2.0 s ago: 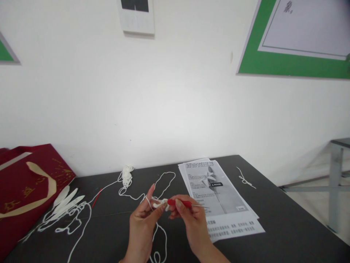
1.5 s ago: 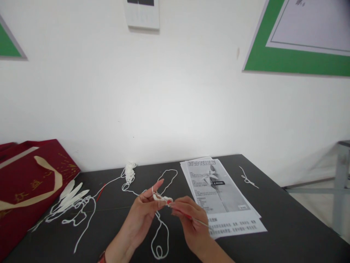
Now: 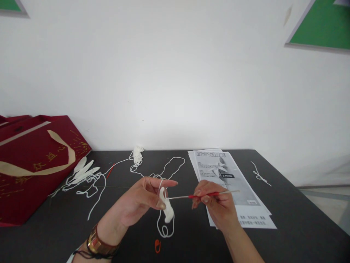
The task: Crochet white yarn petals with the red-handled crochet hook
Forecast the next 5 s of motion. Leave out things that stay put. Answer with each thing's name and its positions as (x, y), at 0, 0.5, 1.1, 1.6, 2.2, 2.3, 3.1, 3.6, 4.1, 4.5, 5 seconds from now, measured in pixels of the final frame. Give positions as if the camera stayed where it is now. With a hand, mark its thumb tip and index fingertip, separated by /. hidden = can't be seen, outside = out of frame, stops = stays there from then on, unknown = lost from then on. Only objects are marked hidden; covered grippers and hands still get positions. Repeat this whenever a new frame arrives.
red-handled crochet hook: (200, 195) (197, 190) (193, 182) (192, 193) (191, 191) (191, 191) (189, 186) (192, 185) (196, 200) (198, 188) (202, 191)
white crocheted yarn petal: (167, 208) (169, 206) (181, 190) (186, 205) (180, 202) (180, 204) (177, 192) (178, 189) (174, 187) (176, 193) (172, 205)
left hand: (164, 206)/(176, 185) (169, 203)/(176, 186) (178, 191)/(181, 180) (176, 208)/(177, 207) (169, 193)/(179, 206) (173, 205)/(186, 192) (177, 192)/(181, 173) (179, 185)/(166, 164) (177, 188)/(173, 168) (175, 190)/(173, 165) (171, 200)/(175, 169)
right hand: (202, 195)/(199, 195) (200, 184)/(196, 187) (195, 178)/(191, 180) (191, 184)/(191, 190) (192, 181)/(190, 187) (191, 181)/(190, 187) (192, 180)/(188, 183) (193, 181)/(188, 182) (188, 196)/(183, 191) (197, 188)/(192, 186) (204, 190)/(200, 189)

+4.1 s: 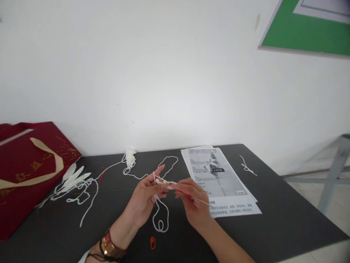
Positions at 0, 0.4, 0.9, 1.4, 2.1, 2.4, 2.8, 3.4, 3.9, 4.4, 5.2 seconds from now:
red-handled crochet hook: (185, 194) (187, 182) (190, 185) (191, 187) (182, 180) (179, 182) (178, 183) (183, 180) (179, 197) (185, 181) (192, 184)
white crocheted yarn petal: (166, 184) (167, 189) (163, 201) (160, 211) (171, 191) (172, 193) (172, 193) (171, 190) (163, 184) (171, 195) (172, 203)
left hand: (167, 184)/(164, 167) (165, 186)/(164, 164) (161, 196)/(165, 167) (158, 204)/(169, 174) (171, 188)/(168, 166) (172, 189)/(168, 165) (171, 189)/(165, 163) (171, 186)/(163, 163) (167, 186)/(165, 166) (169, 190)/(168, 167) (171, 195)/(167, 170)
right hand: (178, 191)/(172, 186) (186, 182)/(182, 181) (192, 183)/(188, 183) (193, 185)/(190, 186) (184, 176)/(180, 178) (180, 178)/(176, 180) (179, 179)/(176, 180) (183, 177)/(178, 179) (176, 197)/(169, 191) (187, 176)/(184, 178) (195, 180)/(191, 184)

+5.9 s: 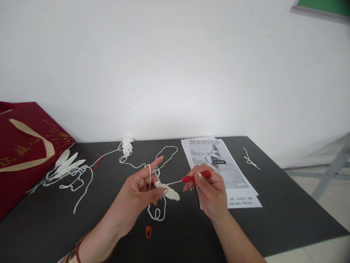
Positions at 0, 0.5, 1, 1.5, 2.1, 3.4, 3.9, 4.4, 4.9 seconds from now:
red-handled crochet hook: (192, 178) (179, 176) (182, 179) (182, 183) (182, 185) (195, 189) (201, 198) (192, 222) (183, 220)
white crocheted yarn petal: (170, 192) (170, 185) (173, 189) (170, 193) (155, 195) (159, 213) (157, 208) (156, 191) (156, 183)
left hand: (169, 186)/(162, 158) (171, 180)/(160, 155) (170, 188)/(168, 157) (166, 194)/(167, 158) (165, 196)/(167, 157) (154, 207)/(168, 163) (154, 203)/(167, 161) (154, 190)/(162, 156) (156, 185)/(155, 153)
right hand: (196, 172)/(191, 176) (175, 176)/(174, 175) (175, 183)/(176, 180) (176, 187)/(177, 182) (178, 186)/(176, 184) (197, 185)/(192, 190) (200, 198)/(194, 198) (188, 228)/(180, 220) (178, 226)/(173, 219)

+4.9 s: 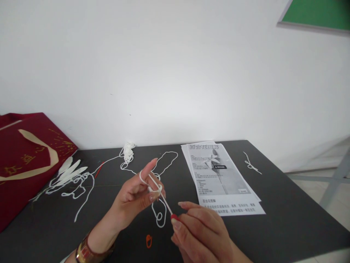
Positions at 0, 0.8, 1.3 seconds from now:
red-handled crochet hook: (182, 228) (189, 216) (184, 216)
left hand: (156, 193)/(154, 160) (150, 192)/(146, 157) (149, 196)/(149, 156)
right hand: (177, 234)/(171, 226) (185, 210)/(176, 208) (181, 212)/(173, 210)

